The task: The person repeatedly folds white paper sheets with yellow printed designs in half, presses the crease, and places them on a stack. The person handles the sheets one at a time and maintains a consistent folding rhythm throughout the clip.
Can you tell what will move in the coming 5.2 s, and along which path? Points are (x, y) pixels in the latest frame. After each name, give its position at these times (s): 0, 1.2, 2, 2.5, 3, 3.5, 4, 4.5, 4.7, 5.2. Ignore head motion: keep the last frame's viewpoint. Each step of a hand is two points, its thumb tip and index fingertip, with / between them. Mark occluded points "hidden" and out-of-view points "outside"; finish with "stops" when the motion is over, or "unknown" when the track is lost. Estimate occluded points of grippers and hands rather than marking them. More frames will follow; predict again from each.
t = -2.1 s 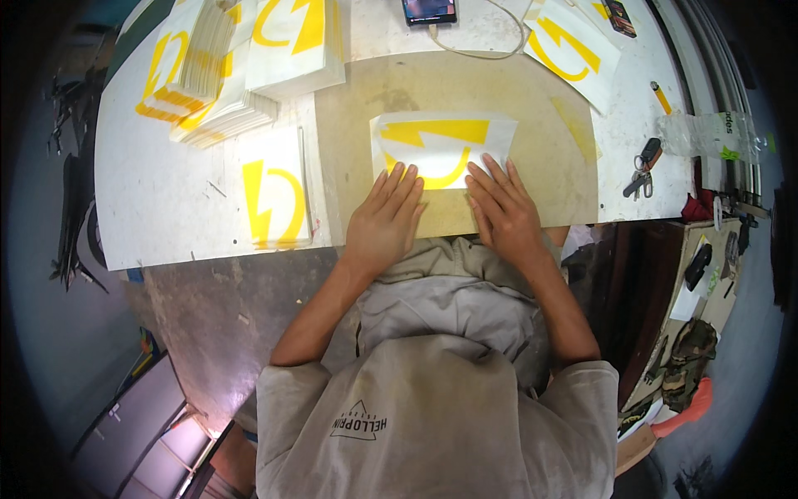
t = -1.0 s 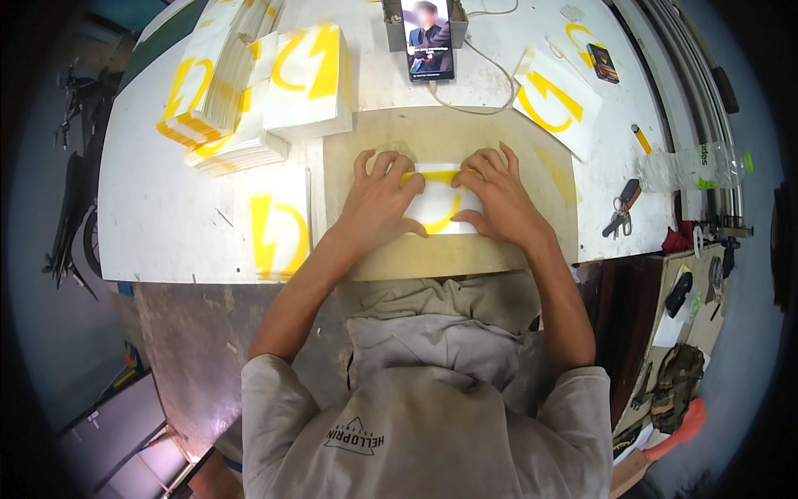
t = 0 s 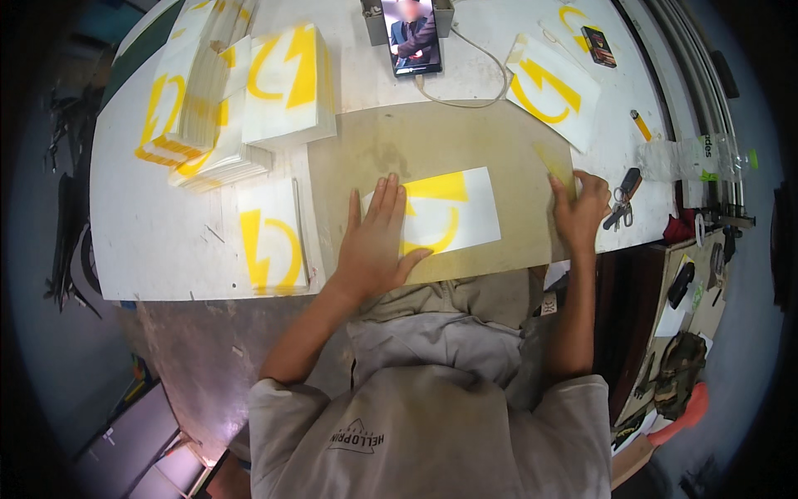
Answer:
white paper sheet with yellow print: (431, 212) (437, 202) (435, 228) (428, 211) (430, 211) (417, 225) (262, 233) (273, 239) (268, 245) (268, 245)
white paper sheet with yellow print: (551, 90) (551, 90) (551, 90) (551, 90) (551, 90) (551, 90) (551, 90) (557, 89) (542, 82) (417, 219)
translucent yellow plastic creasing tool: (552, 163) (477, 211) (442, 302) (445, 257) (446, 285) (514, 219) (526, 237) (538, 228) stops
left hand: (424, 250)/(396, 188) (427, 220)/(409, 190) (430, 251)/(429, 212) (425, 258)/(432, 210) (423, 253)/(431, 207) (408, 282)/(405, 263) (274, 290)/(279, 279) (298, 298)/(283, 279) (349, 292)/(336, 264) (364, 211)/(386, 196)
right hand: (554, 180)/(572, 171) (490, 220)/(486, 204) (469, 313)/(458, 296) (466, 257)/(462, 238) (461, 293)/(462, 275) (541, 216)/(546, 202) (548, 211)/(552, 200) (549, 127)/(556, 107) (550, 137)/(547, 118) (476, 226)/(487, 200)

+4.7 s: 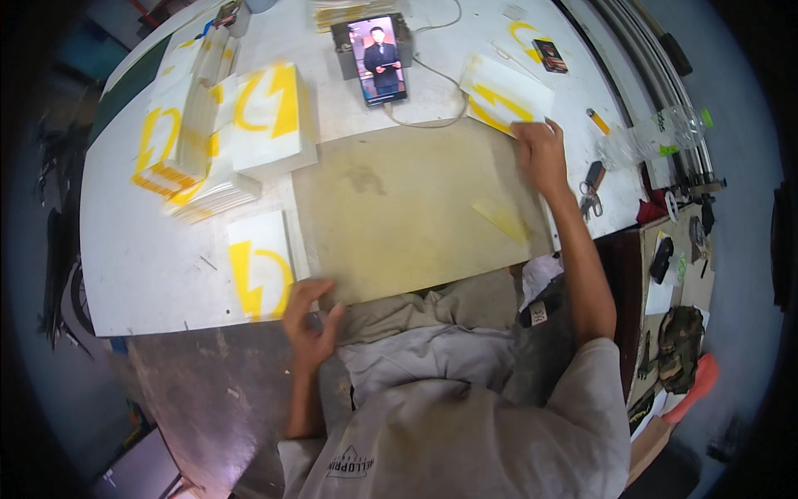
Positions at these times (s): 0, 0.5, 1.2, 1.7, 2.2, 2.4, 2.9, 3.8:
white paper sheet with yellow print: (505, 97) (401, 229) (402, 237) (411, 238) (411, 240) (407, 227) (411, 197) (402, 191)
left hand: (341, 305)/(328, 279) (351, 226)/(371, 212) (344, 247)/(340, 234) (354, 243)/(336, 225) (366, 238)/(378, 243) (366, 217)/(381, 221) (388, 242)/(376, 193) (399, 239)/(403, 214)
right hand: (518, 146)/(513, 130) (456, 234)/(464, 210) (466, 229)/(469, 229) (458, 218)/(442, 218) (458, 208)/(442, 213) (456, 202)/(441, 198) (451, 210)/(450, 184) (449, 212)/(465, 188)

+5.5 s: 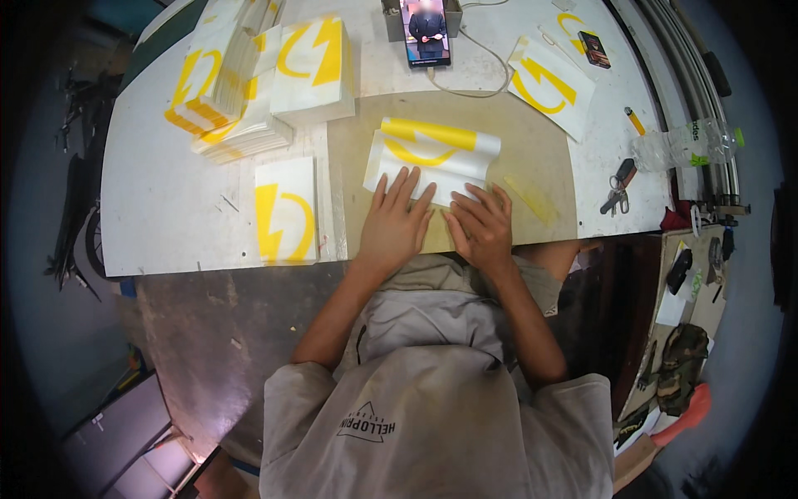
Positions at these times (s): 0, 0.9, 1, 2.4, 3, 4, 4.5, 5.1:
white paper sheet with yellow print: (431, 162) (428, 167) (433, 175) (443, 189) (447, 186) (446, 193) stops
left hand: (429, 217)/(432, 184) (431, 245)/(416, 200) (435, 249)/(420, 205) (417, 223)/(416, 183) (424, 222)/(428, 204) (418, 247)/(420, 222) (416, 236)/(413, 219) (425, 231)/(424, 168)
right hand: (451, 217)/(453, 208) (456, 249)/(464, 230) (444, 256)/(450, 236) (464, 210)/(462, 194) (476, 220)/(469, 205) (472, 241)/(472, 222) (492, 234)/(494, 225) (469, 192)/(463, 166)

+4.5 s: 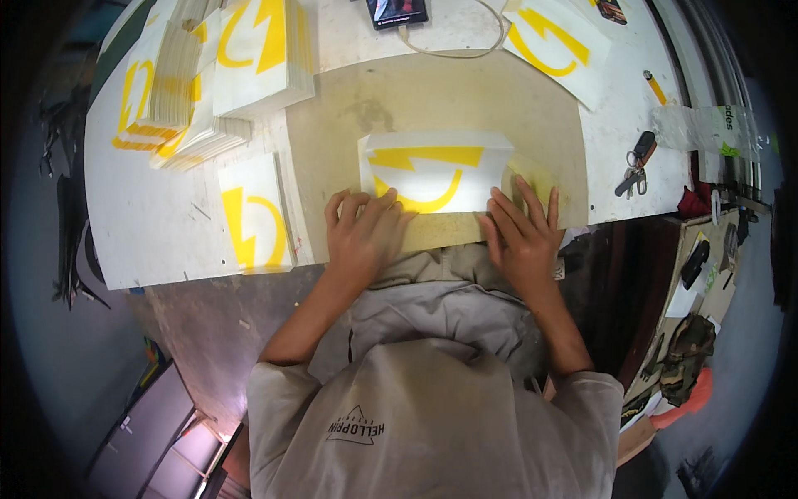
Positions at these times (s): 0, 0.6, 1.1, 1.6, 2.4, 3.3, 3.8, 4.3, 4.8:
white paper sheet with yellow print: (435, 173) (429, 172) (431, 170) (428, 161) (428, 151) (436, 166) (434, 179) (423, 159) (423, 157)
translucent yellow plastic creasing tool: (544, 187) (544, 187) (544, 187) (414, 163) (507, 173) (442, 259) (441, 240) (504, 221) (529, 201)
left hand: (402, 225)/(397, 206) (413, 218)/(407, 147) (419, 205)/(402, 136) (420, 210)/(391, 144) (422, 197)/(390, 156) (420, 179)/(424, 141) (426, 204)/(438, 174) (428, 214)/(427, 160) (422, 209)/(422, 167)
right hand: (490, 220)/(491, 209) (462, 172)/(453, 142) (486, 177)/(504, 144) (440, 180)/(441, 167) (518, 195)/(526, 173) (468, 269)/(455, 252) (464, 238)/(454, 221) (520, 234)/(529, 220) (537, 216)/(549, 201)

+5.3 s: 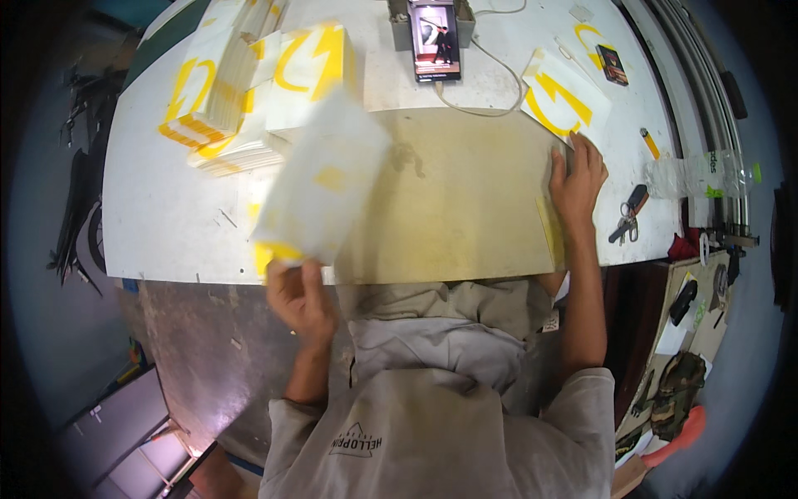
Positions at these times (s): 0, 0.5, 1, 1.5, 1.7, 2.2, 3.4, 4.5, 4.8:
white paper sheet with yellow print: (322, 178) (291, 231) (286, 227) stops
white paper sheet with yellow print: (566, 102) (562, 96) (434, 216) (425, 234) (443, 228) (443, 239) (446, 226) (448, 182) (448, 176)
left hand: (316, 259)/(305, 256) (281, 288)/(287, 271) (368, 238)/(384, 209) (364, 217)/(390, 208) (371, 209)/(396, 209) (385, 224)/(381, 206) (389, 207)/(404, 219) (433, 248)/(435, 223) (437, 234)/(445, 208)
right hand: (558, 154)/(572, 132) (570, 139)/(568, 131) (460, 281)/(460, 265) (490, 227)/(495, 210) (516, 243)/(522, 225) (496, 228)/(501, 221) (508, 213)/(490, 215) (485, 214)/(493, 203) (489, 235)/(498, 213)

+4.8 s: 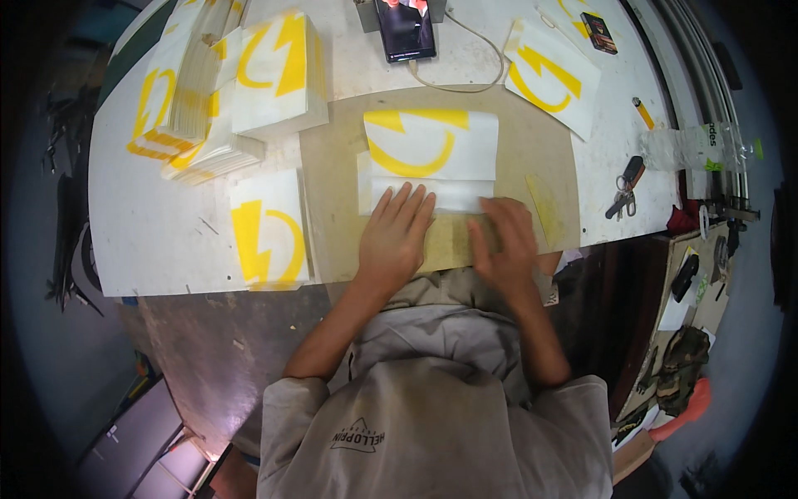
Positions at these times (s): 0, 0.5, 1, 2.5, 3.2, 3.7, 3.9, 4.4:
white paper sheet with yellow print: (429, 161) (429, 177) (432, 175) (419, 161) (426, 158) (426, 173) (422, 179) (423, 179)
left hand: (423, 220)/(430, 193) (429, 255)/(429, 215) (404, 234)/(399, 209) (405, 225)/(384, 118) (398, 229)/(391, 113) (402, 207)/(408, 184) (409, 234)/(411, 210) (409, 239)/(407, 210)
right hand: (478, 218)/(486, 195) (441, 246)/(441, 222) (429, 260)/(436, 237) (443, 204)/(442, 121) (463, 152)/(473, 105) (459, 202)/(450, 184) (452, 225)/(451, 204) (451, 231)/(450, 207)

